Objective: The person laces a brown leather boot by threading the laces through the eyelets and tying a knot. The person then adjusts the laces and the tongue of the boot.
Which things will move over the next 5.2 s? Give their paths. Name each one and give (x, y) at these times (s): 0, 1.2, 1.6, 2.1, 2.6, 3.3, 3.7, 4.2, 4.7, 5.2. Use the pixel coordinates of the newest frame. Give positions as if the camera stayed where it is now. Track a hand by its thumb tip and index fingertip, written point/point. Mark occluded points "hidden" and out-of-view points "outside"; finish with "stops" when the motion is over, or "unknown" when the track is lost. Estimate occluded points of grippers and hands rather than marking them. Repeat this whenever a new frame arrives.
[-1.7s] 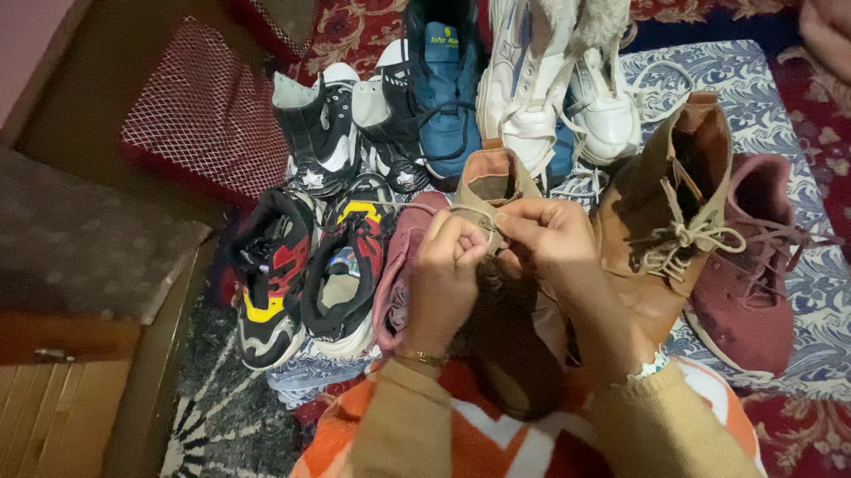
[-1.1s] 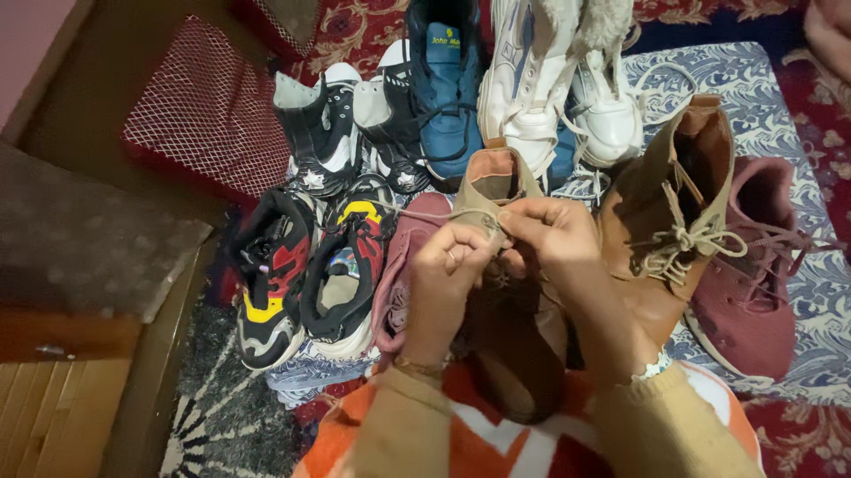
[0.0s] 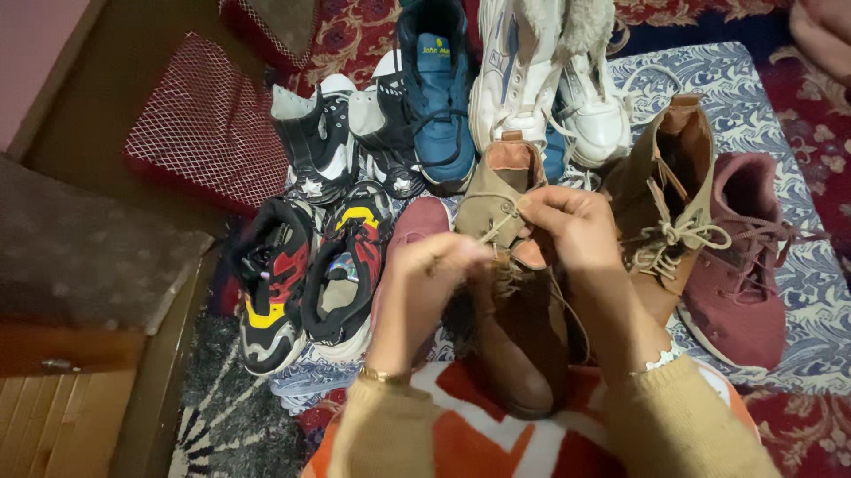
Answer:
beige boot lace: (489, 244) (474, 245) (463, 258) (502, 259) (495, 246) (491, 252) stops
left hand: (472, 256)/(485, 267) (414, 278)/(422, 292) (419, 346)/(406, 362) (567, 122)/(559, 92) (489, 253)/(472, 252) (488, 254)/(466, 263) (484, 273)/(470, 281) (486, 257)/(468, 267) stops

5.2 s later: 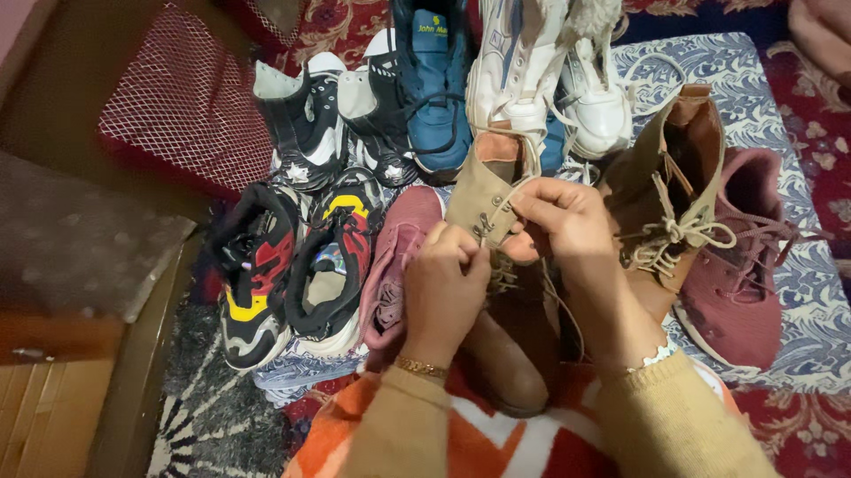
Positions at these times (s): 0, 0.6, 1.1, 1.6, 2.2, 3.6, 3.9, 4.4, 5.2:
brown leather boot: (504, 270) (504, 271) (506, 270) (504, 269) (492, 272) (479, 274) (480, 273) (486, 275) (493, 276)
beige boot lace: (487, 247) (489, 247) (500, 260) (497, 274) (497, 274) (471, 261) (471, 258) (502, 268) (538, 280)
left hand: (486, 250)/(470, 258) (483, 240)/(468, 249) (490, 249)/(469, 243) (478, 273)/(452, 271) (465, 221)/(442, 167) (432, 239)/(433, 231) (431, 241)/(433, 232) (436, 242)/(435, 229) (440, 238)/(441, 228)
right hand: (518, 195)/(511, 209) (520, 194)/(513, 203) (524, 194)/(513, 203) (525, 196)/(516, 206) (549, 250)/(516, 219) (483, 268)/(461, 240) (482, 264)/(462, 231) (552, 289)/(544, 262) (749, 307)/(747, 319)

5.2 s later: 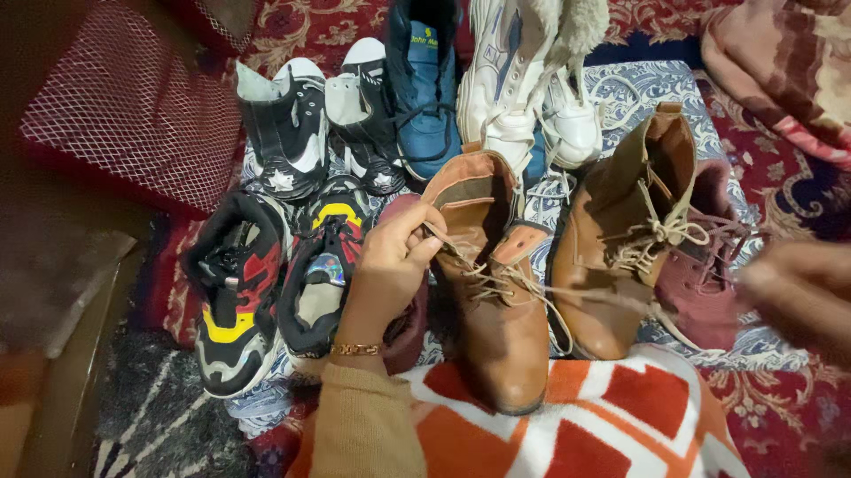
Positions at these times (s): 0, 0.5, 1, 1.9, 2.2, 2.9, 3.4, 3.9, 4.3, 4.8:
brown leather boot: (491, 276) (491, 275) (493, 277) (495, 274) (493, 274) (494, 272) (498, 262) stops
beige boot lace: (519, 281) (506, 281) (509, 286) (500, 276) (493, 272) (484, 256) (482, 248) (465, 244) (466, 249) (470, 258)
left hand: (436, 242)/(437, 233) (488, 254)/(491, 248) (483, 271)/(486, 275) (483, 275)/(477, 274) (483, 268)/(480, 262) (437, 230)/(441, 227) (396, 214)/(405, 219) (343, 203)/(362, 200) (356, 203)/(380, 197) (397, 211)/(397, 199)
right hand: (710, 290)/(707, 301) (531, 276)/(532, 268) (532, 263)/(514, 255) (526, 273)/(513, 237) (514, 262)/(507, 243) (523, 251)/(520, 232) (543, 241)/(545, 223) (536, 244)/(539, 223) (539, 240)/(541, 221) (530, 263)/(521, 244)

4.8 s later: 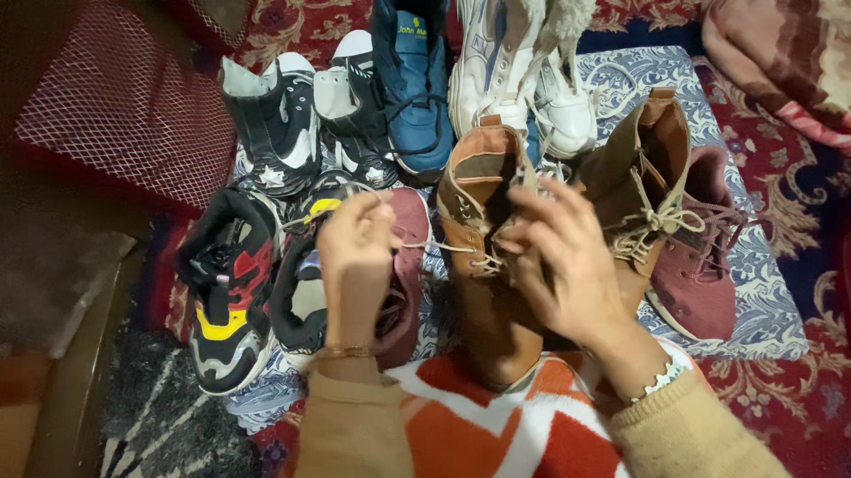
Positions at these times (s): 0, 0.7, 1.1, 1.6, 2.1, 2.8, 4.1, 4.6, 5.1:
beige boot lace: (465, 252) (481, 259) (486, 259) (499, 256) (506, 265) (500, 262) (499, 262) (499, 263) (517, 254)
left hand: (389, 206)/(390, 194) (458, 211)/(455, 211) (442, 209)/(444, 213) (441, 212)/(443, 214) (442, 211)/(444, 212) (442, 210)/(444, 212) (447, 212)/(446, 217) (446, 215)/(447, 220) (438, 211)/(442, 215)
right hand: (524, 256)/(514, 236) (504, 268)/(499, 258) (509, 258)/(512, 253) (533, 266)/(545, 268) (563, 291)/(572, 305) (543, 256)/(541, 251) (529, 266)/(531, 265) (528, 275)/(531, 268) (549, 253)/(555, 257)

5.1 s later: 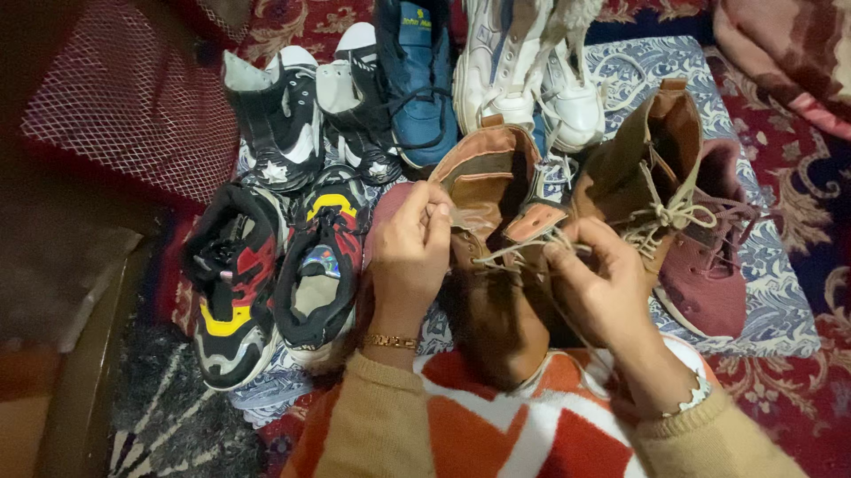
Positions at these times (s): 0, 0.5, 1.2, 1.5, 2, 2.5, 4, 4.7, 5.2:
beige boot lace: (520, 250) (520, 281) (518, 283) (514, 278) (526, 254) (524, 261) (466, 244) (449, 240) (432, 257)
left hand: (439, 207)/(443, 211) (488, 233)/(483, 237) (489, 250)/(486, 252) (481, 257)/(479, 261) (476, 255)/(476, 256) (476, 255)/(471, 260) (345, 182)/(380, 163) (315, 202)/(345, 207) (260, 221)/(299, 264)
right hand: (553, 248)/(560, 252) (547, 332)/(546, 313) (548, 308)/(562, 328) (529, 283)/(535, 267) (643, 204)/(646, 196) (695, 207)/(706, 195) (542, 252)/(547, 245) (527, 253)/(523, 232) (517, 262)/(498, 237)

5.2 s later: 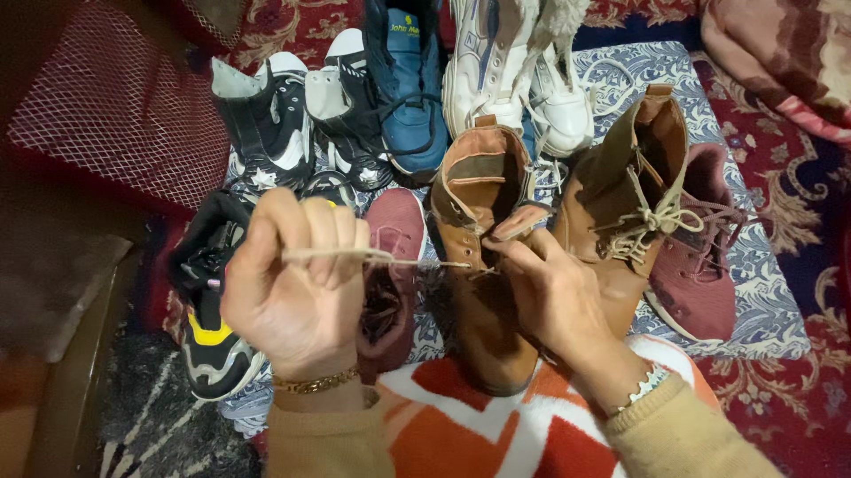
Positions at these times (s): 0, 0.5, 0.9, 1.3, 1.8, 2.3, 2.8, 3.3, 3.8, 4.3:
beige boot lace: (425, 263) (469, 286) (482, 277) (511, 279) (477, 270) (477, 270) (508, 262) (480, 275) (483, 269) (513, 265)
left hand: (252, 228)/(291, 271) (445, 215)/(450, 219) (463, 256)/(482, 224) (451, 242)/(463, 224) (451, 229)/(450, 232) stops
right hand: (510, 266)/(491, 242) (526, 275)/(513, 253) (495, 284)/(489, 276) (542, 275)/(552, 275) (503, 285)/(508, 272) (493, 273)/(494, 268) (579, 246)/(572, 245) (513, 272)/(525, 262) (506, 273)/(521, 261) (578, 232)/(579, 237)

